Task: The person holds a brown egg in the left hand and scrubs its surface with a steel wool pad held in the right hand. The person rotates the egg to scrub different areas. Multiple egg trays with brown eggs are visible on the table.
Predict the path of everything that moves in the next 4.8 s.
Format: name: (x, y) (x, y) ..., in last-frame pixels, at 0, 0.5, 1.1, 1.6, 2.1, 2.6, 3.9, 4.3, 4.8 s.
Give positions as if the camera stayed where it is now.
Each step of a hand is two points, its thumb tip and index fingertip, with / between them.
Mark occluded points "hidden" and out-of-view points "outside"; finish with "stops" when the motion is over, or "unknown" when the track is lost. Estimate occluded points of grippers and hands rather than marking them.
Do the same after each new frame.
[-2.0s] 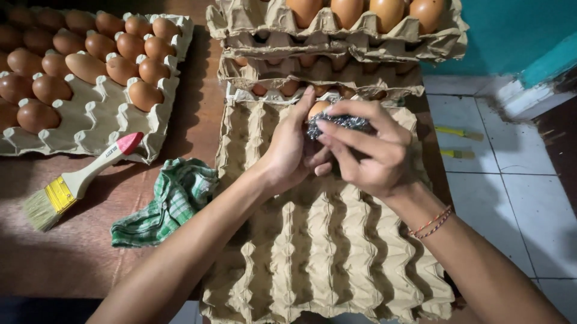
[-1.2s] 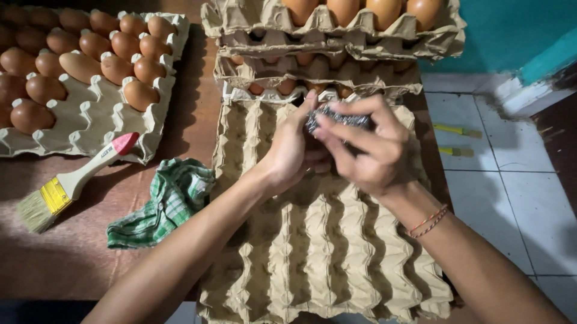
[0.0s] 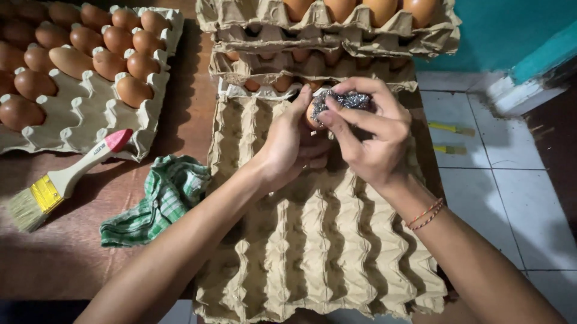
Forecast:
steel wool pad: (341, 103) (340, 100) (342, 96) (337, 96) (342, 90) (336, 88) (336, 104) (338, 99) (335, 106)
left hand: (309, 87)/(330, 117) (306, 86)/(333, 112) (304, 87)/(333, 116) (303, 83)/(331, 113) (301, 79)/(332, 113) (304, 78)/(332, 109) (291, 75)/(327, 83) (280, 72)/(330, 89) (278, 66)/(333, 80)
right hand: (323, 110)/(324, 106) (320, 110)/(322, 102) (327, 100)/(331, 94) (322, 106)/(326, 99) (333, 90)/(335, 86) (329, 93)/(329, 94) (318, 119)/(315, 107) (327, 108)/(322, 99) (316, 122)/(313, 120)

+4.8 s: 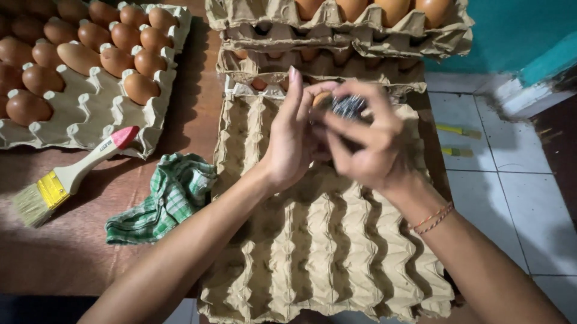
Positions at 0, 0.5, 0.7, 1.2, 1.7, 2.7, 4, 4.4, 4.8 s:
steel wool pad: (343, 106) (349, 98) (352, 91) (351, 92) (358, 94) (345, 105) (334, 107) (345, 95) (329, 109)
left hand: (288, 64)/(342, 79) (312, 83)/(323, 115) (316, 84)/(323, 106) (304, 84)/(320, 108) (326, 96)/(332, 114) (310, 81)/(319, 110) (295, 72)/(341, 104) (313, 86)/(321, 110) (308, 79)/(328, 106)
right hand: (324, 122)/(321, 120) (326, 118)/(332, 95) (334, 109)/(339, 90) (334, 104)/(337, 87) (340, 107)/(342, 94) (325, 114)/(328, 109) (318, 124)/(319, 122) (328, 110)/(331, 98) (313, 124)/(313, 119)

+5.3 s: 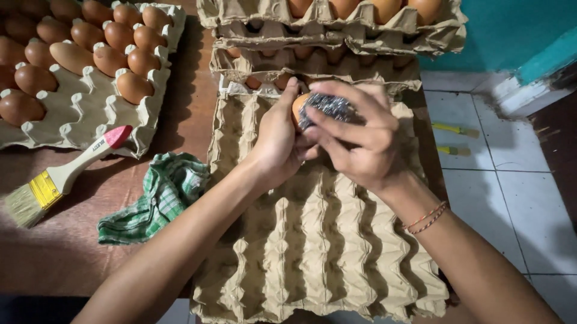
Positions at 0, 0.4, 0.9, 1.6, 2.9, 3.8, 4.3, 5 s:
steel wool pad: (327, 109) (334, 92) (334, 96) (330, 101) (334, 99) (331, 113) (323, 113) (333, 101)
left hand: (297, 80)/(307, 111) (275, 69)/(317, 115) (302, 81)/(313, 122) (300, 87)/(317, 93) (285, 70)/(312, 113) (308, 75)/(321, 104) (303, 84)/(315, 103) (301, 88)/(313, 103)
right hand: (306, 131)/(308, 115) (324, 107)/(322, 90) (326, 111)/(321, 98) (317, 120)/(314, 110) (319, 113)/(320, 102) (322, 125)/(317, 121) (307, 130)/(305, 119) (319, 113)/(316, 104)

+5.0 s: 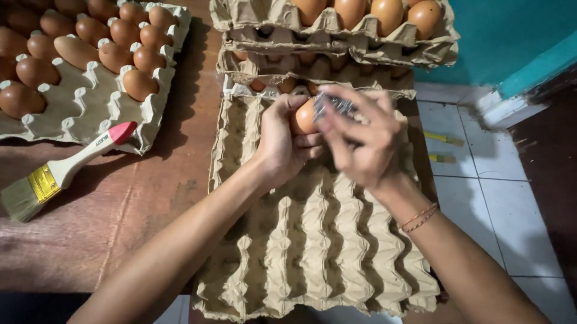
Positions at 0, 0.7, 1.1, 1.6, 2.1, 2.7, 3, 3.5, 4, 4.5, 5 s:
steel wool pad: (335, 107) (339, 102) (327, 123) (330, 116) (333, 111) (328, 115) (340, 101) (336, 100) (333, 106) (330, 108) (329, 110)
left hand: (305, 94)/(315, 108) (308, 87)/(320, 107) (305, 83)/(322, 109) (291, 83)/(312, 111) (310, 82)/(318, 115) (311, 86)/(320, 107) (307, 93)/(324, 107) (298, 82)/(312, 106) (309, 86)/(323, 107) (303, 79)/(321, 107) (301, 82)/(319, 109)
right hand: (321, 118)/(319, 110) (325, 112)/(323, 103) (310, 131)/(308, 125) (315, 126)/(310, 124) (318, 122)/(316, 115) (311, 128)/(311, 122) (324, 114)/(327, 102) (322, 115)/(321, 102) (322, 115)/(319, 108) (315, 121)/(315, 110) (315, 126)/(315, 110)

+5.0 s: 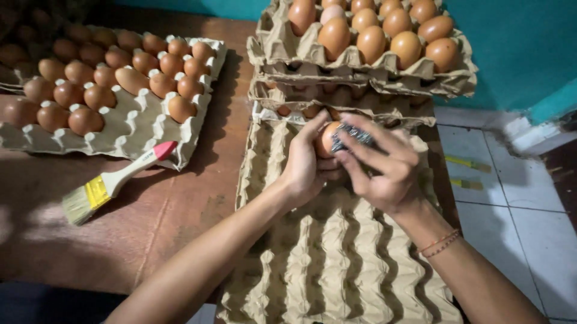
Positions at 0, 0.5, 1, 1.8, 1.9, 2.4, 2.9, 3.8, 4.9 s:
steel wool pad: (351, 137) (347, 153) (346, 152) (357, 129) (347, 149) (348, 151) (354, 148) (358, 132) (360, 130)
right hand: (337, 150)/(338, 136) (337, 158)/(333, 155) (338, 158)/(333, 156) (348, 136)/(346, 125) (346, 145)/(344, 136) (343, 157)/(338, 156) (352, 152)/(344, 156) (352, 140)/(349, 132) (350, 139)/(349, 131)

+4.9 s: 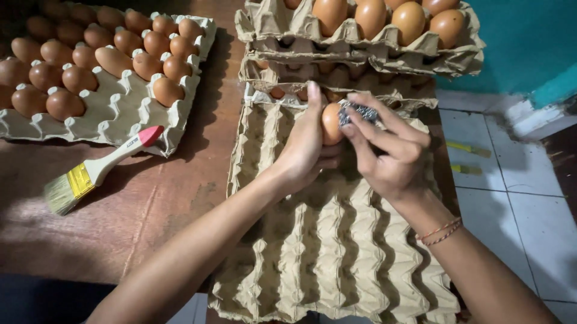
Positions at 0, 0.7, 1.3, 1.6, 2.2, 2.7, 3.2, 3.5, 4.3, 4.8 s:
steel wool pad: (357, 112) (358, 111) (347, 133) (343, 135) (353, 116) (355, 117) (350, 123) (359, 110) (352, 111) (352, 112)
left hand: (311, 89)/(336, 124) (330, 100)/(346, 124) (299, 84)/(350, 101) (304, 87)/(350, 103) (328, 98)/(347, 119) (331, 96)/(343, 119) (332, 99)/(338, 118) (331, 95)/(337, 115) (333, 100)/(334, 120) (329, 98)/(332, 117)
right hand: (347, 122)/(346, 113) (349, 125)/(346, 117) (334, 143)/(327, 144) (342, 144)/(332, 147) (338, 131)/(338, 122) (348, 127)/(343, 122) (342, 131)/(338, 129) (347, 120)/(345, 112) (342, 123)/(338, 114) (340, 124)/(336, 117)

